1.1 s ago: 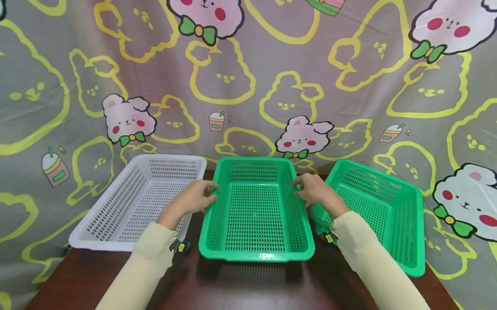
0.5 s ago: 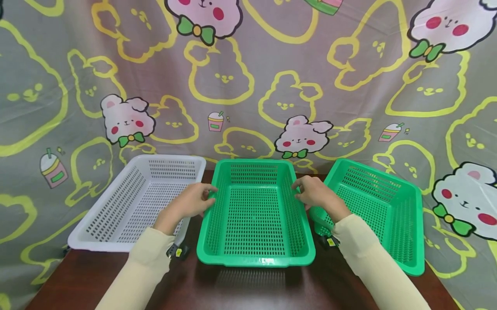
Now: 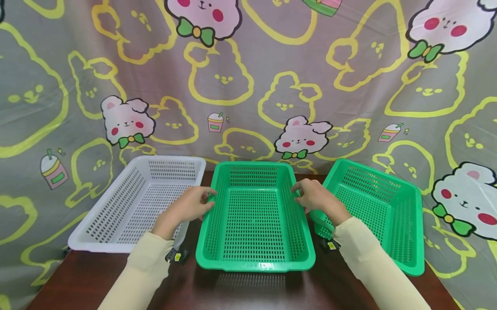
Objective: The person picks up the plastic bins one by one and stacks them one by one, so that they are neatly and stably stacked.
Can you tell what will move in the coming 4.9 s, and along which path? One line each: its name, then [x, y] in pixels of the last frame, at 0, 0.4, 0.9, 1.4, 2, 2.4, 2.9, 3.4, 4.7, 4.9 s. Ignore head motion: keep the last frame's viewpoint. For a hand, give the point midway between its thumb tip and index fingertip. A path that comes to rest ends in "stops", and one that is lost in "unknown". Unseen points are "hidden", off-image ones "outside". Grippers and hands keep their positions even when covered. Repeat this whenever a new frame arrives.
green perforated plastic bin: [254, 218] [254, 220] [253, 222] [253, 223] [254, 225] [254, 226] stops
left hand: [215, 199] [215, 200] [215, 201] [215, 203] [215, 205] [216, 207] stops
right hand: [293, 196] [293, 198] [292, 199] [293, 201] [293, 203] [294, 204] stops

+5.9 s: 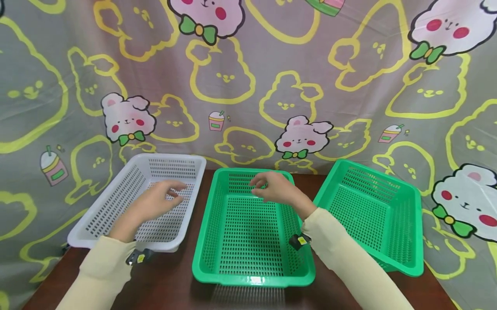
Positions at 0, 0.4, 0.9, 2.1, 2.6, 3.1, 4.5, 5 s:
white perforated plastic bin: [144, 203] [144, 203] [144, 203] [146, 205] [148, 199] [149, 191] [163, 174] [178, 172]
left hand: [184, 193] [159, 191] [135, 189] unknown
right hand: [250, 190] [226, 193] [208, 193] [188, 199] [190, 194] [194, 186] [212, 163] [228, 157]

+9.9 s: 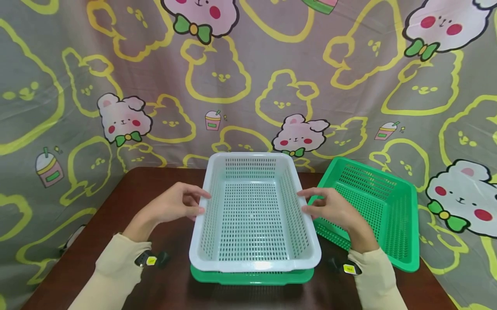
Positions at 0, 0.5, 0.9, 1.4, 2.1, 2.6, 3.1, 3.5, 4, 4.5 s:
white perforated plastic bin: [253, 213] [252, 217] [252, 220] [251, 223] [251, 225] stops
left hand: [208, 205] [208, 209] [209, 211] [209, 214] [208, 216] [208, 215] [228, 206] [246, 201] [281, 200] [311, 195]
right hand: [298, 202] [297, 208] [296, 211] [295, 214] [294, 215] [297, 214] [329, 204] [369, 204] [394, 205] [415, 213]

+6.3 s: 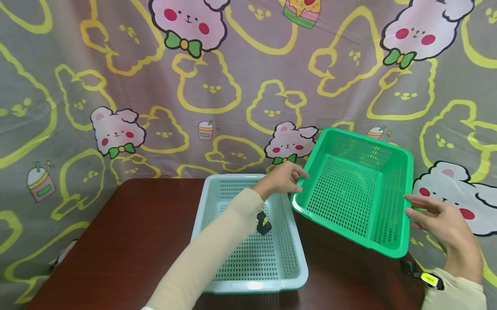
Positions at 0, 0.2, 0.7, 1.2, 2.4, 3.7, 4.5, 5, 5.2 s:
green perforated plastic bin: [352, 193] [348, 188] [340, 178] [330, 173] [302, 172] [278, 178] [265, 184] [259, 185] [258, 186]
left hand: [306, 185] [302, 182] [293, 176] [284, 171] [255, 175] [230, 188] [217, 196] [211, 199] [209, 201]
right hand: [407, 204] [401, 198] [391, 185] [386, 178] [354, 172] [328, 172] [315, 176] [309, 178] [308, 178]

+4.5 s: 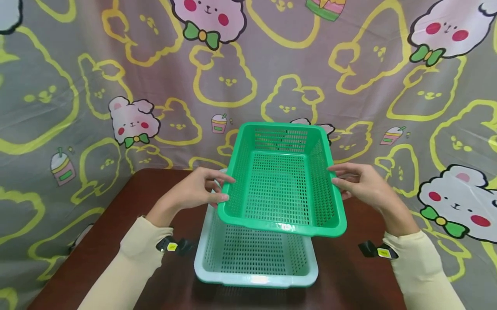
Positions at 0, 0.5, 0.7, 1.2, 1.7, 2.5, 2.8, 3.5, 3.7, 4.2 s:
green perforated plastic bin: [280, 181] [275, 182] [274, 183] [269, 187] [266, 192] [262, 201] [262, 204] [260, 209] [259, 211] [258, 215]
left hand: [231, 191] [225, 194] [223, 195] [217, 200] [215, 207] [209, 216] [209, 218] [209, 225] [209, 226] [209, 229]
right hand: [331, 176] [325, 177] [324, 177] [318, 180] [317, 186] [312, 195] [311, 196] [309, 203] [307, 204] [306, 207]

